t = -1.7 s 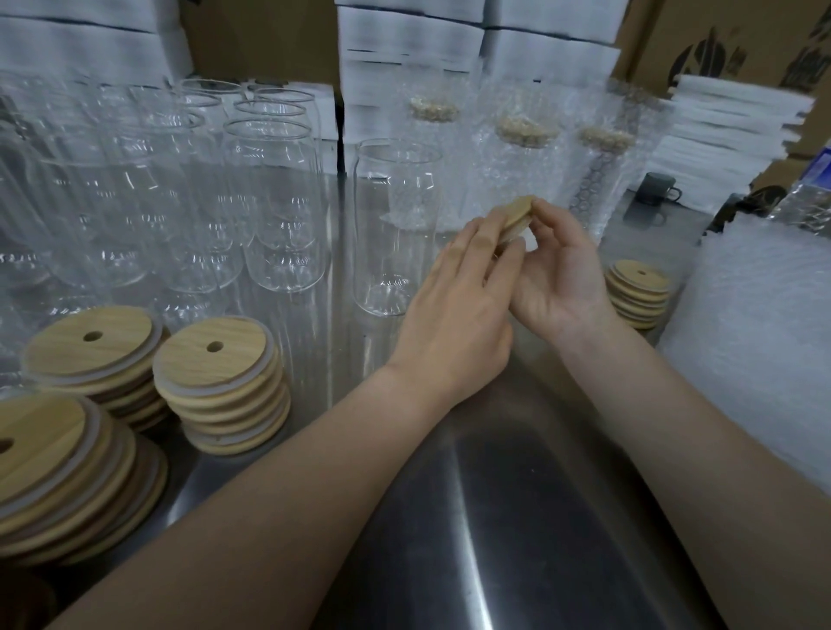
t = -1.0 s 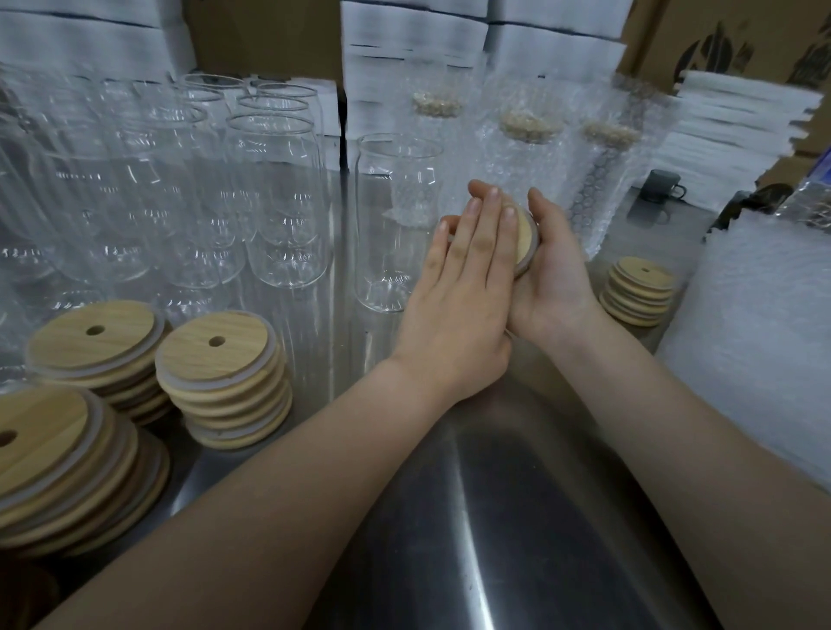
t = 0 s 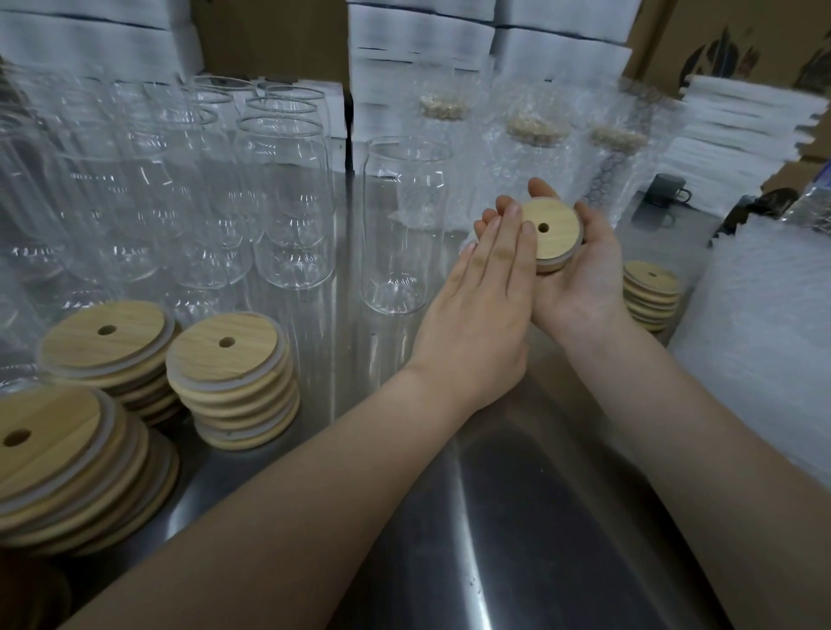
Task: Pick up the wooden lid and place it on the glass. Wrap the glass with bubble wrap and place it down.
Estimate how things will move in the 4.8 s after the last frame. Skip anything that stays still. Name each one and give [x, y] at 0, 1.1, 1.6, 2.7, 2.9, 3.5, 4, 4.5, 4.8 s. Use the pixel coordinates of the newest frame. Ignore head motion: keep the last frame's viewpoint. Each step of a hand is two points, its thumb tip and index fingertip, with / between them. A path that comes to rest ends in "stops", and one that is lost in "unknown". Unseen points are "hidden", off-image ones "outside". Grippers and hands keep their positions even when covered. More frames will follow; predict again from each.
round wooden lid: [544, 233] [545, 217] [536, 210] [511, 193] [444, 139] [401, 144] stops
clear drinking glass: [404, 226] [436, 210] [464, 237] [456, 232] [423, 206] [396, 217] [391, 223] stops
left hand: [505, 307]/[523, 216] [446, 262]/[383, 184] [435, 284]/[429, 187] [458, 278]/[420, 186] [461, 246]/[369, 188] [438, 242]/[349, 198] unknown
right hand: [569, 201]/[528, 189] [574, 173]/[531, 180] [514, 185]/[519, 167] [540, 179]/[524, 150] [567, 197]/[553, 174] [691, 252]/[714, 227] unknown

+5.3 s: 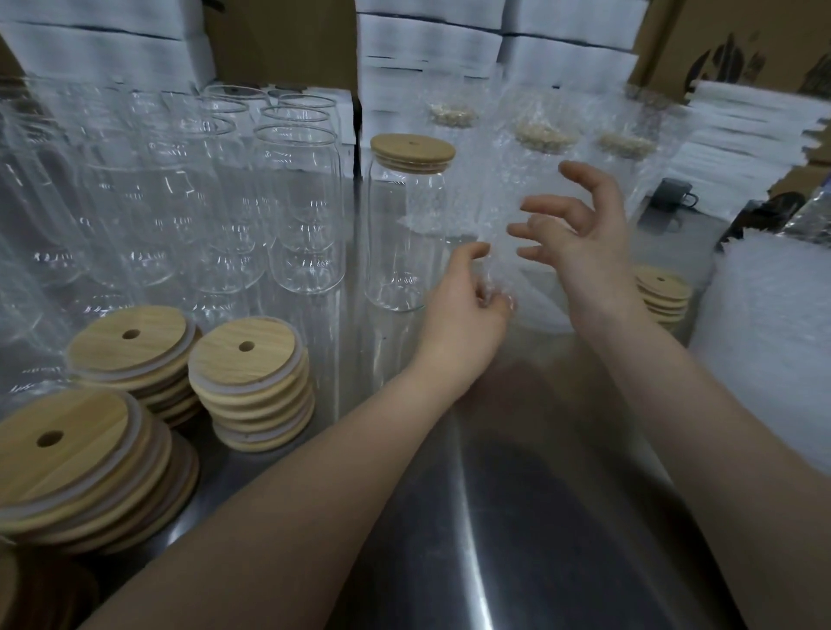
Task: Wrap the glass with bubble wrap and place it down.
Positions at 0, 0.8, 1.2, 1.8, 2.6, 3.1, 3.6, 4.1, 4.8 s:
round wooden lid: [413, 149] [413, 149] [413, 149] [413, 149] [413, 149] [542, 62] [594, 88] [620, 96] [594, 130]
clear drinking glass: [405, 231] [405, 231] [405, 231] [405, 231] [405, 231] [458, 155] [546, 197] [558, 190] [550, 211]
bubble wrap pouch: [530, 260] [518, 315] [519, 308] [511, 277] [510, 295] [491, 278] [508, 285] [514, 271] [512, 269]
left hand: [497, 292]/[489, 247] [500, 256]/[479, 282] [486, 297]/[481, 266] [487, 314]/[492, 256] [484, 265]/[484, 306] [472, 259]/[477, 310] [446, 250]/[459, 291] [459, 257]/[471, 256] [494, 265]/[471, 201]
right hand: [536, 219]/[560, 170] [480, 307]/[461, 247] [521, 289]/[487, 240] [558, 218]/[527, 207] [370, 199]/[437, 100] [470, 132]/[546, 81] [558, 135]/[588, 94] [550, 147]/[639, 96] [527, 178]/[609, 137]

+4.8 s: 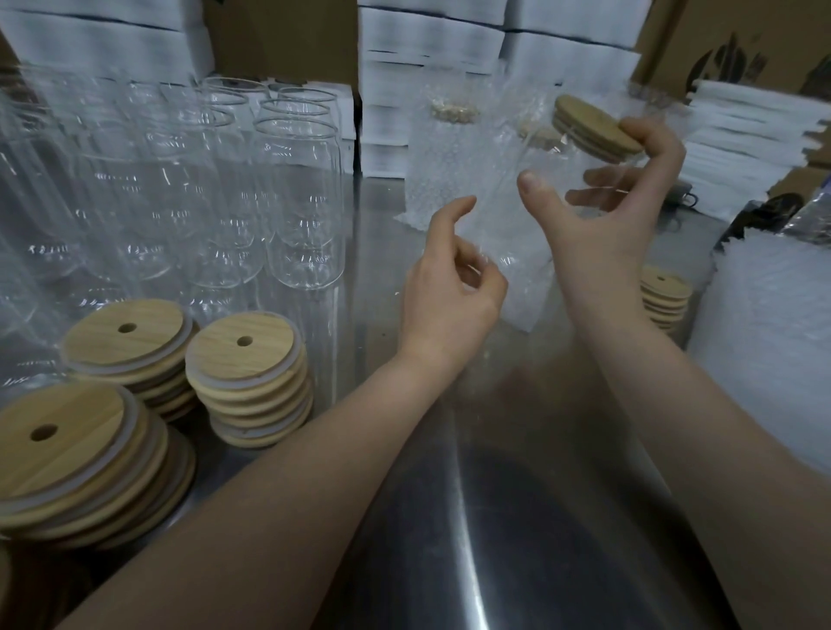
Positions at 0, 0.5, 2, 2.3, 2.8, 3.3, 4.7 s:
round wooden lid: [597, 127] [614, 128] [527, 126] [506, 148] [494, 158] [498, 155] [507, 162]
clear drinking glass: [552, 208] [538, 201] [493, 203] [485, 216] [476, 238] [478, 241] [492, 247]
bubble wrap pouch: [513, 266] [493, 257] [475, 226] [472, 225] [475, 239] [479, 215] [498, 215]
left hand: [495, 262]/[473, 197] [531, 305]/[428, 217] [532, 257]/[457, 201] [528, 256]/[447, 197] [510, 258]/[461, 198] [485, 245]/[445, 209] [438, 259]/[442, 210]
right hand: [529, 175]/[613, 134] [547, 160]/[628, 140] [471, 198]/[547, 130] [460, 213]/[523, 149] [536, 172]/[514, 149] [548, 199]/[545, 148] [564, 168]/[567, 166]

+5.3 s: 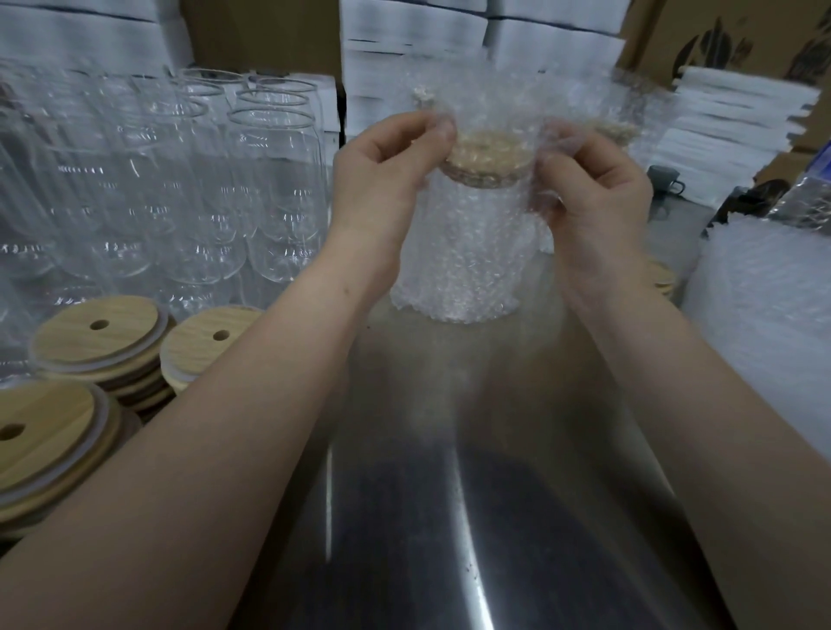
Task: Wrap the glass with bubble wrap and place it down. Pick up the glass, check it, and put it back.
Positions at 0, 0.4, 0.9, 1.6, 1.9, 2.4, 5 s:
round wooden lid: [486, 157] [478, 156] [474, 156] [492, 146] [476, 136] [438, 111] hidden
clear drinking glass: [470, 242] [466, 242] [464, 239] [484, 228] [466, 216] [427, 188] hidden
bubble wrap pouch: [473, 208] [468, 208] [466, 216] [489, 201] [471, 193] [430, 170] [453, 154]
clear drinking glass: [280, 197] [280, 197] [280, 197] [280, 197] [280, 197] [280, 197] [367, 139]
left hand: [449, 134]/[450, 120] [421, 145]/[443, 97] [416, 170]/[433, 140] [461, 258]/[459, 190] [453, 255]/[445, 207] [428, 271]/[422, 227] [404, 263]/[404, 243]
right hand: [537, 156]/[537, 137] [527, 176]/[530, 144] [517, 187]/[519, 166] [449, 161]/[510, 160] [427, 158]/[487, 141] [402, 132]/[460, 110] [379, 120]/[422, 104]

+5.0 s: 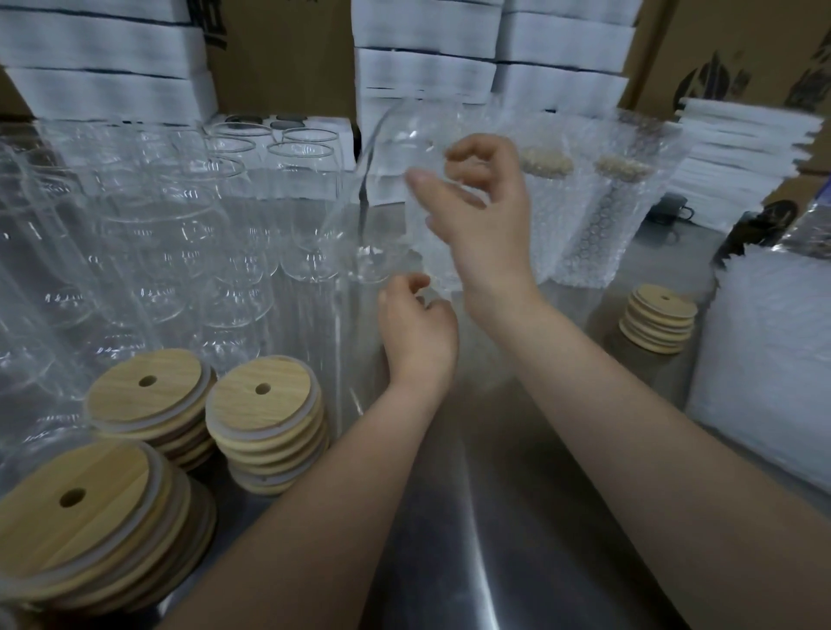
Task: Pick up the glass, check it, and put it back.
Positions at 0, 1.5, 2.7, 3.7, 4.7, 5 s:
clear drinking glass: [396, 192] [478, 259] [431, 277] [437, 288] stops
left hand: [427, 302]/[426, 282] [434, 251]/[436, 220] [365, 244]/[438, 260] [363, 246]/[450, 252] [367, 253]/[434, 272] [366, 248]/[440, 259]
right hand: [408, 176]/[450, 161] [446, 259]/[498, 232] [450, 263]/[451, 238] [453, 267]/[437, 261] [408, 299]/[448, 222] [435, 278]/[444, 242]

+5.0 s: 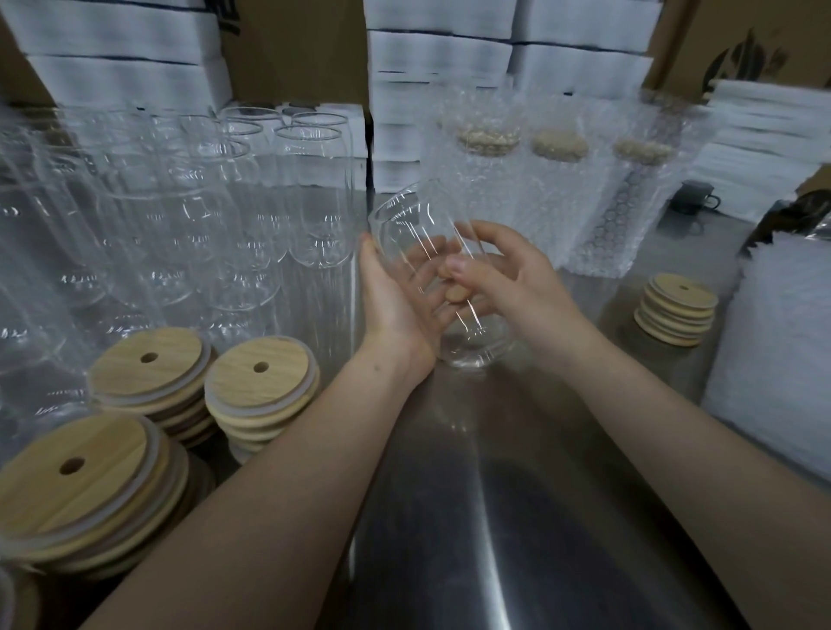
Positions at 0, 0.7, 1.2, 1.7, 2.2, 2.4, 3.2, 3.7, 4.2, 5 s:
clear drinking glass: [441, 277] [431, 270] [443, 274] [438, 277] [450, 271] [444, 274] [476, 269] [482, 235] [489, 254] [463, 252]
left hand: [371, 232]/[447, 244] [380, 250]/[435, 244] [383, 237]/[449, 237] [377, 247]/[442, 248] [414, 250]/[451, 242] [396, 245]/[453, 242] [514, 256]/[453, 213] [526, 281]/[442, 200] [523, 289]/[473, 205] [498, 282]/[443, 197]
right hand: [439, 262]/[451, 226] [408, 271]/[456, 206] [441, 241]/[461, 200] [456, 237]/[463, 207] [417, 264]/[480, 192] [421, 258]/[460, 196] [527, 193]/[498, 173] [525, 187]/[488, 182] [539, 183]/[524, 213] [491, 246]/[486, 199]

